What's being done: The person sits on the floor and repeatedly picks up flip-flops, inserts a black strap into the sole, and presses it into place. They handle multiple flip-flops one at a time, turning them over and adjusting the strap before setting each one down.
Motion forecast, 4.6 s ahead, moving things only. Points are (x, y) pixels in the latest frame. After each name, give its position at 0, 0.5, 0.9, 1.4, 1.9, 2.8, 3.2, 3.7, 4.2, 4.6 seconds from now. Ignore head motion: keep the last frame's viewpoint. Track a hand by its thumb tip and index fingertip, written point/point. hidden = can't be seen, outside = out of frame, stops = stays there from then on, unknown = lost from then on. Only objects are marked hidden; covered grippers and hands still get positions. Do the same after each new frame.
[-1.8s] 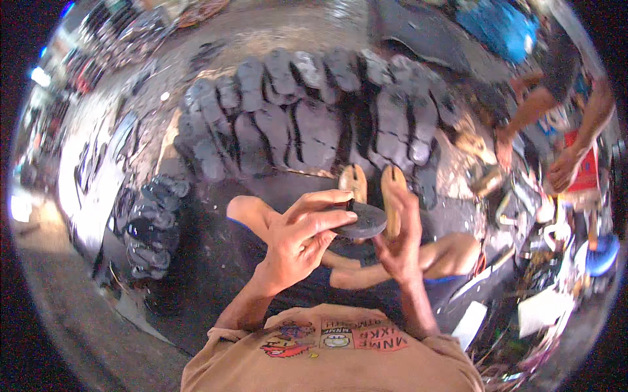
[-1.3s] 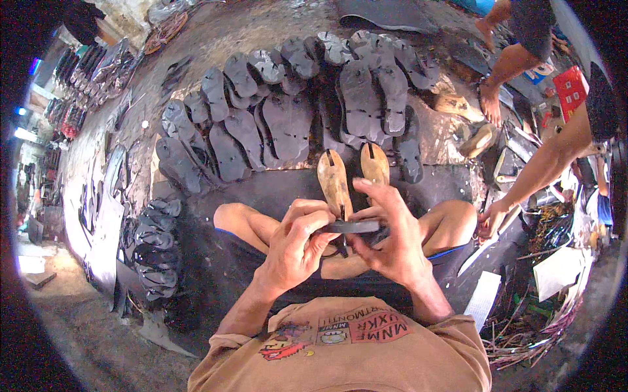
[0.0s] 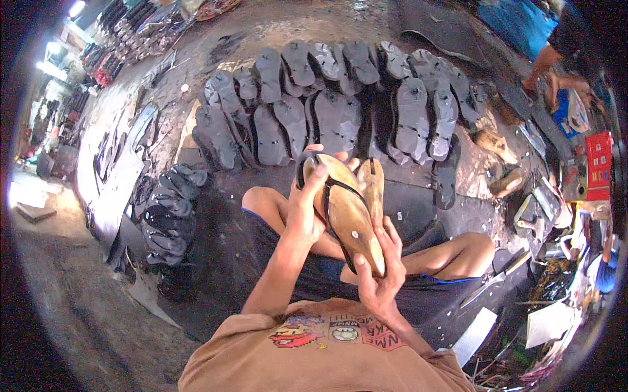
wooden shoe last with white sticker: (347, 216) (331, 226) (335, 242) (341, 247) (369, 216) (362, 197) (377, 221) (397, 213) (404, 195) (404, 195)
black flip-flop with round sticker: (326, 211) (338, 209) (354, 234) (366, 237) (370, 198) (360, 180) (365, 201) (312, 184) (351, 210) (147, 244)
left hand: (323, 168)/(320, 147) (316, 219)/(334, 219) (311, 221)/(343, 230) (316, 249)/(344, 243) (370, 220)/(354, 195) (336, 211)/(370, 199) (340, 196)/(353, 185) (291, 188)/(325, 192) (345, 246)/(345, 230) (165, 253)/(163, 258)
right hand: (359, 255)/(376, 227) (357, 258)/(354, 235) (364, 253)/(347, 261) (365, 275)/(350, 279) (338, 275)/(385, 225) (350, 257)/(399, 202) (370, 255)/(397, 207) (387, 236)/(411, 206) (339, 169)/(344, 137) (346, 156)/(343, 136)

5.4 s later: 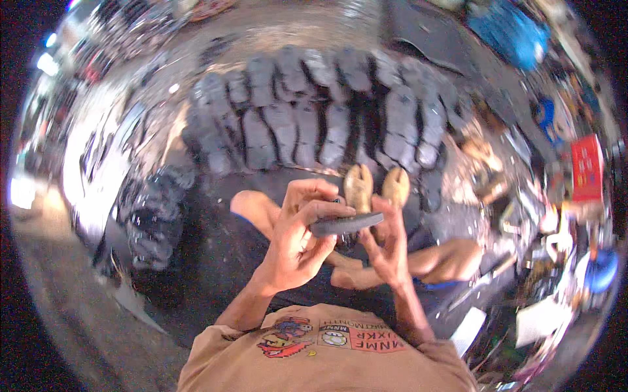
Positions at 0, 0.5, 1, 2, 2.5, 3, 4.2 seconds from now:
wooden shoe last with white sticker: (395, 188) (395, 188) (391, 197) (338, 213) (323, 235) (351, 228) (352, 218)
black flip-flop with round sticker: (345, 223) (435, 246) (341, 193) (333, 204) (359, 230) (382, 210) (368, 183)
left hand: (335, 233)/(346, 209) (356, 250)/(373, 237) (305, 173)/(327, 144) (304, 167)/(314, 155) (289, 222)/(325, 224) (351, 243)/(344, 209) (326, 203)/(348, 202)
right hand: (363, 229)/(373, 206) (380, 256)/(391, 226) (372, 226)/(398, 205) (342, 254)/(358, 224) (355, 249)/(344, 261) (363, 250)/(352, 242) (345, 270)/(392, 213)

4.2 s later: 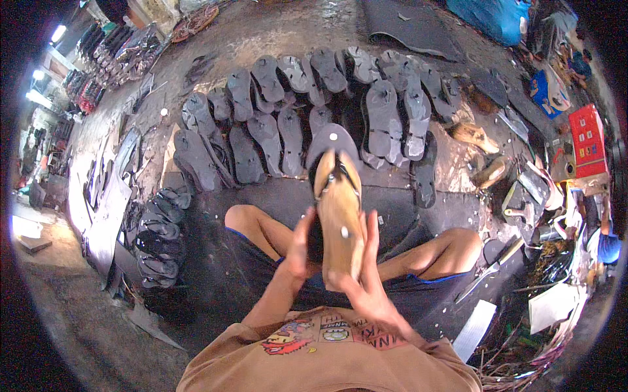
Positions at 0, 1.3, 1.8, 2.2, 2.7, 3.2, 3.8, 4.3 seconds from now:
wooden shoe last with white sticker: (339, 220) (381, 194) stops
wooden shoe last: (349, 195) (349, 195) (349, 195) (349, 195) (349, 195) (340, 223) (315, 219) (324, 232)
black flip-flop with round sticker: (332, 186) (181, 333) hidden hidden hidden hidden hidden hidden
black flip-flop with white label: (321, 120) (313, 135) (275, 234) (347, 253) (340, 230) (255, 182) (289, 222) (337, 225)
left hand: (311, 208)/(337, 204) (182, 336)/(182, 341) (298, 238)/(292, 212) (338, 260)/(335, 250) (314, 238)/(313, 221) (241, 165)/(233, 136) (279, 182)/(282, 155) (292, 228)/(324, 226)
right hand: (333, 273)/(378, 212) (346, 146)/(353, 138) (341, 235)/(342, 217) (362, 255)/(358, 230) (344, 231)/(349, 202) (366, 268)/(368, 226) (326, 262)/(337, 224) (356, 240)/(347, 253)

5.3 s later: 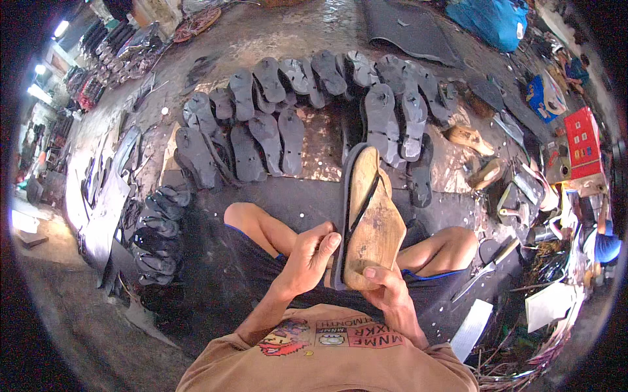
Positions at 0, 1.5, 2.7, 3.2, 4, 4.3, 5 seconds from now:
wooden shoe last: (373, 223) (351, 187) (351, 187) (351, 187) (351, 187) (351, 187) (360, 202)
black flip-flop with white label: (349, 216) (286, 225) hidden hidden hidden hidden hidden
black flip-flop with white label: (291, 140) (291, 140) (325, 224) (332, 242) (327, 238) (334, 246) (286, 190)
left hand: (338, 233)/(329, 245) (271, 264)/(268, 244) (299, 231)/(302, 213) (335, 246)/(330, 232) (335, 253)/(316, 231) (321, 251)/(328, 239) (248, 154)/(246, 136)
right hand: (368, 272)/(354, 240) (303, 213)/(298, 170) (349, 213)/(353, 190) (351, 246)/(351, 224) (353, 244)/(351, 227) (343, 252)/(338, 214) (367, 223)/(372, 198)

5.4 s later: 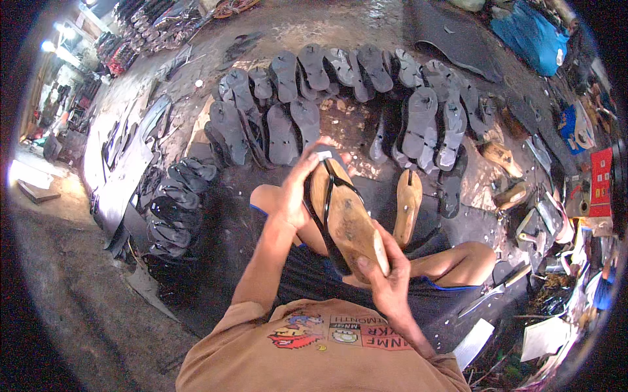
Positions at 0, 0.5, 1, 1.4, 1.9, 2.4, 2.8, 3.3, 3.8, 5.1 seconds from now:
wooden shoe last: (347, 220) (337, 205) (342, 238) (366, 219) (400, 234) (358, 199) (377, 196) stops
black flip-flop with white label: (325, 211) (339, 194) (365, 231) (371, 203) (371, 221) (358, 183) (310, 173) (223, 208) (167, 232) hidden
black flip-flop with white label: (306, 122) (306, 122) (306, 122) (306, 122) (306, 122) (306, 122) (306, 122) (306, 122) (338, 122) (341, 206)
left hand: (312, 156)/(323, 139) (326, 213)/(347, 213) (311, 232)/(352, 233) (372, 226)/(358, 211) (347, 248)/(356, 256) (333, 226)/(346, 212) (295, 199)/(280, 183) (219, 213)/(216, 205) (182, 240)/(171, 243) (332, 196)/(333, 178)
right hand: (363, 260)/(371, 225) (342, 260)/(350, 227) (380, 268)/(368, 282) (372, 255)/(378, 236) (400, 289)/(382, 255) (343, 254)/(383, 208) (363, 225)/(390, 189) (317, 160)/(334, 132) (360, 143)/(366, 139) (381, 198)/(392, 180)

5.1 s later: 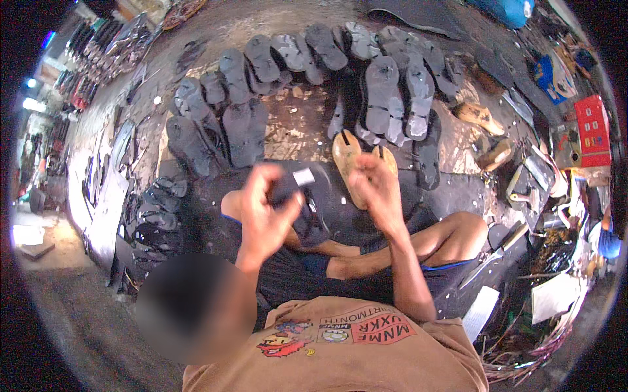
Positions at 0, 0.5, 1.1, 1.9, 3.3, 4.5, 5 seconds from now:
wooden shoe last: (348, 165) (323, 209) (306, 205) (318, 229) (312, 184) (284, 185) (284, 185)
black flip-flop with white label: (302, 204) (251, 163) (286, 203) (344, 210) (314, 160) (163, 206) hidden
black flip-flop: (243, 132) (243, 132) (243, 132) (243, 132) (243, 132) (241, 129) (284, 149)
left hand: (292, 195)/(287, 176) (227, 144)/(214, 125) (264, 161)/(266, 141) (286, 260)/(314, 221) (294, 210)/(300, 195) (159, 209)/(157, 212) (230, 192)/(205, 180)
right hand: (348, 183)/(359, 161) (356, 255)/(356, 210) (323, 240)/(331, 202) (340, 248)/(320, 245) (307, 243)/(345, 190) (257, 159)/(250, 143) (324, 167)/(335, 152)

